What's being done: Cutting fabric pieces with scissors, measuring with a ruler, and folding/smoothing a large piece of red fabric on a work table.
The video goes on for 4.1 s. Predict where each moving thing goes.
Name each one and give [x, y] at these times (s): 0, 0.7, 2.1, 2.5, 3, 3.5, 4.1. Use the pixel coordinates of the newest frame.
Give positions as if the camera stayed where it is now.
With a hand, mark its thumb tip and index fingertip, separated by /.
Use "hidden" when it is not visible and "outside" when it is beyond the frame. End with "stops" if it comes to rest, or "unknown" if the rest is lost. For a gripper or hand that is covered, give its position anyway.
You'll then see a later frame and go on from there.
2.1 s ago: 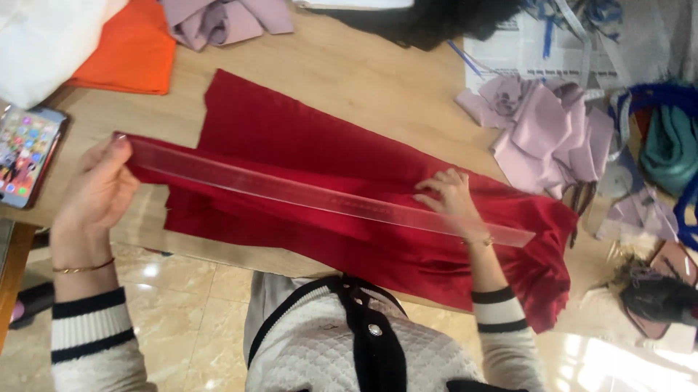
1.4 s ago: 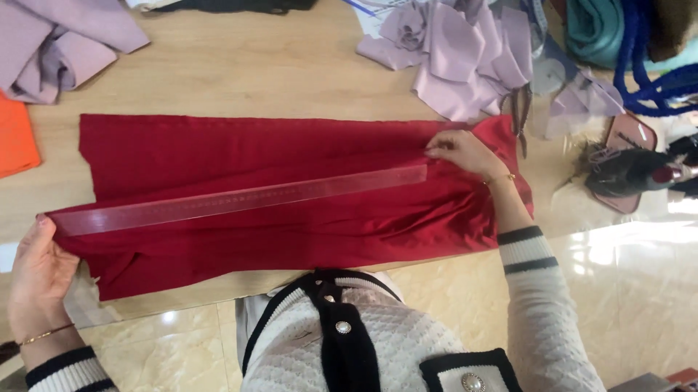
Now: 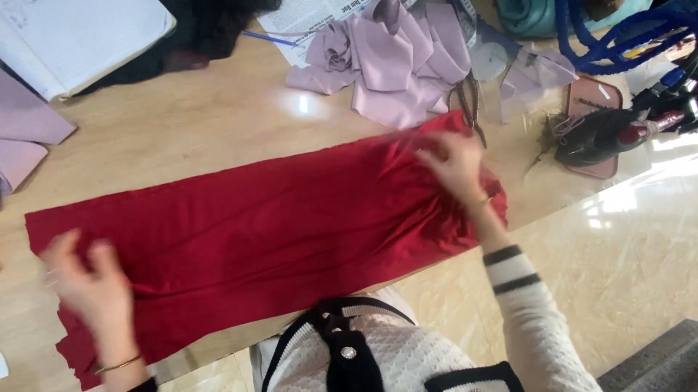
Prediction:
large red fabric: [278, 234] [278, 234] [285, 221] [278, 222] stops
long clear ruler: [420, 142] [368, 42] [417, 5] [417, 5] [417, 5] [417, 5] hidden
blue pen: [269, 38] [269, 38] [269, 38] [269, 38] [278, 46] [311, 74] [343, 100]
bunch of lilac fabric scraps: [390, 63] [396, 32] outside stops
left hand: [96, 246]/[77, 234] [247, 186]/[219, 161] [228, 165]/[214, 158] [217, 181]/[205, 182] [209, 184]/[193, 176] [206, 185]/[191, 181] [200, 182]/[183, 176]
right hand: [417, 151]/[422, 138] [437, 74]/[454, 68] [337, 152]/[343, 145] [312, 147]/[311, 136] [270, 67]/[274, 44] [272, 62]/[273, 56] [304, 73]/[307, 71]

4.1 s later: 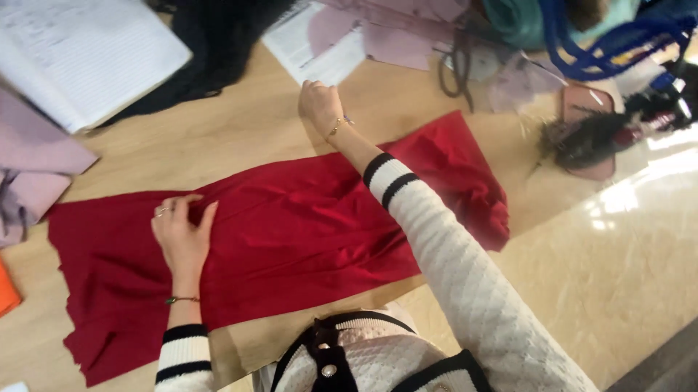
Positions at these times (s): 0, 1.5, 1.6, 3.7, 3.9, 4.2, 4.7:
large red fabric: [289, 240] [299, 244] [298, 247] hidden [219, 132] [288, 172] [295, 188]
blue pen: [347, 120] [534, 149] stops
left hand: [215, 205]/[199, 200] [233, 365]/[250, 348] [215, 368]/[232, 353] unknown
right hand: [309, 96]/[311, 94] [387, 266]/[377, 253] [412, 255]/[396, 250] unknown

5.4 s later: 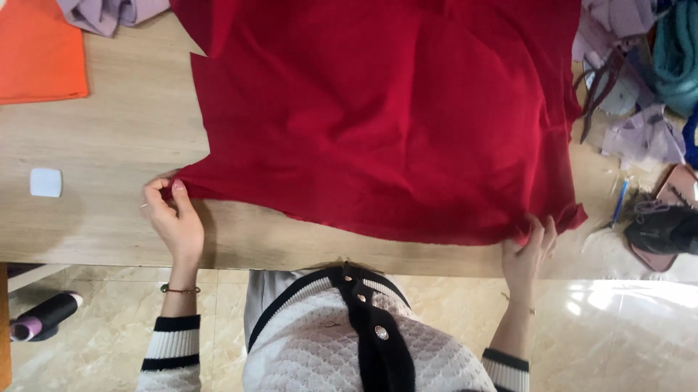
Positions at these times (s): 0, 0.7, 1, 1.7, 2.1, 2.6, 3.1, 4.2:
large red fabric: [382, 120] [455, 71] [565, 92] [395, 89] [386, 80] [393, 71] [380, 62] [371, 124]
left hand: [177, 181]/[172, 182] [392, 197]/[331, 155] [371, 158]/[366, 134] [131, 183]/[157, 164] [233, 108]/[232, 101] [386, 43]/[380, 53] outside [156, 245]/[164, 230]
right hand: [508, 241]/[526, 216] [433, 119]/[369, 129] [515, 195]/[517, 203] [685, 210]/[679, 191] [485, 133]/[494, 147] outside outside [498, 273]/[493, 268]

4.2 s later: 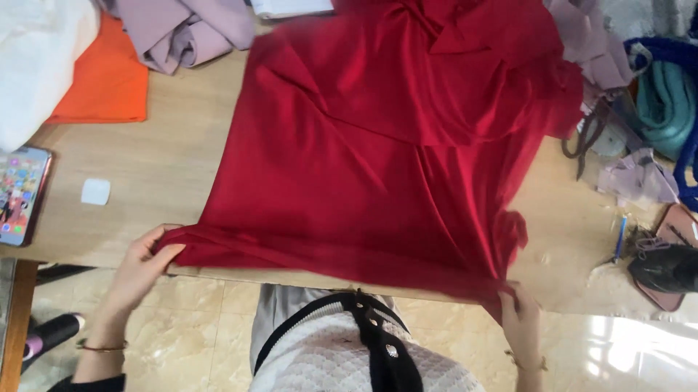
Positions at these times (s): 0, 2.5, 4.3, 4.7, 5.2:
large red fabric: [382, 147] [335, 158] [291, 156] stops
left hand: [183, 243]/[190, 231] [212, 215]/[219, 215] [171, 226]/[171, 219] [166, 231]/[169, 224] [163, 232]/[166, 225]
right hand: [502, 292]/[497, 288] [370, 191]/[365, 164] unknown

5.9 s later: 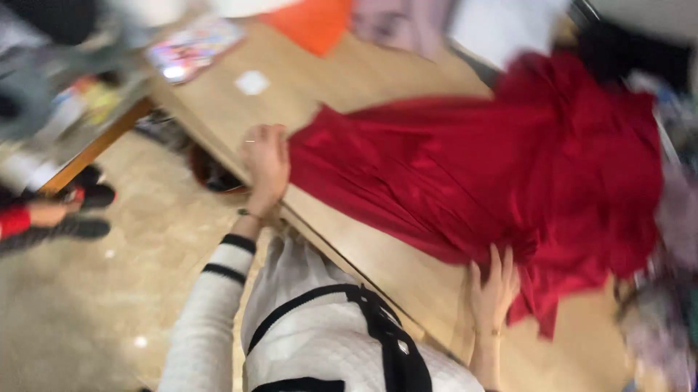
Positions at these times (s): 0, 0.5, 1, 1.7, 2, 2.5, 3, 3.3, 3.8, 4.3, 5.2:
large red fabric: [496, 174] [480, 190] [497, 190] [477, 196] [456, 166] [467, 147] [473, 149] [449, 178] [441, 190] [449, 171] [474, 154]
left hand: [287, 141]/[288, 132] [367, 153]/[367, 150] [358, 144]/[360, 139] [456, 109]/[456, 98] [401, 21]/[398, 15] [409, 127]/[420, 111] [386, 82]/[388, 81] [285, 156]/[284, 124] [239, 80]/[237, 81] [378, 105]/[383, 88] [389, 89]/[391, 64]
right hand: [473, 265]/[494, 248] [491, 268]/[518, 255] [540, 308]/[529, 302] [581, 268]/[586, 273] [613, 300]/[612, 301] [524, 272]/[542, 262] [572, 334]/[558, 332] outside outside [580, 285]/[584, 275] [594, 309]/[613, 310]

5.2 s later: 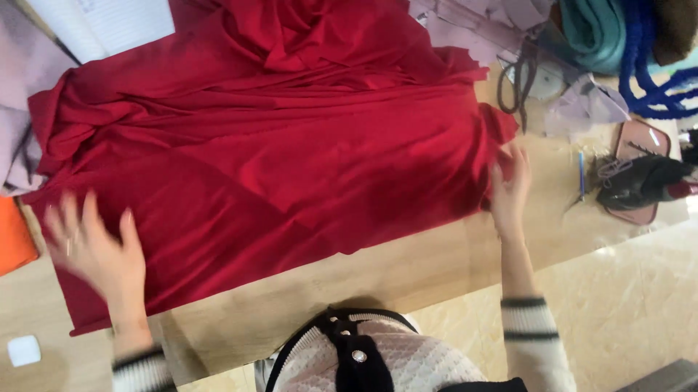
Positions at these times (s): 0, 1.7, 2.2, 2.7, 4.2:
large red fabric: [278, 147] [257, 131] [269, 150] [290, 179] [287, 178]
left hand: [125, 212]/[90, 195] outside outside [79, 348]/[89, 365] [124, 168]/[109, 155]
right hand: [496, 164]/[511, 146] [593, 104]/[571, 99] [604, 158]/[599, 147] [509, 219]/[508, 211] [462, 101]/[462, 87]

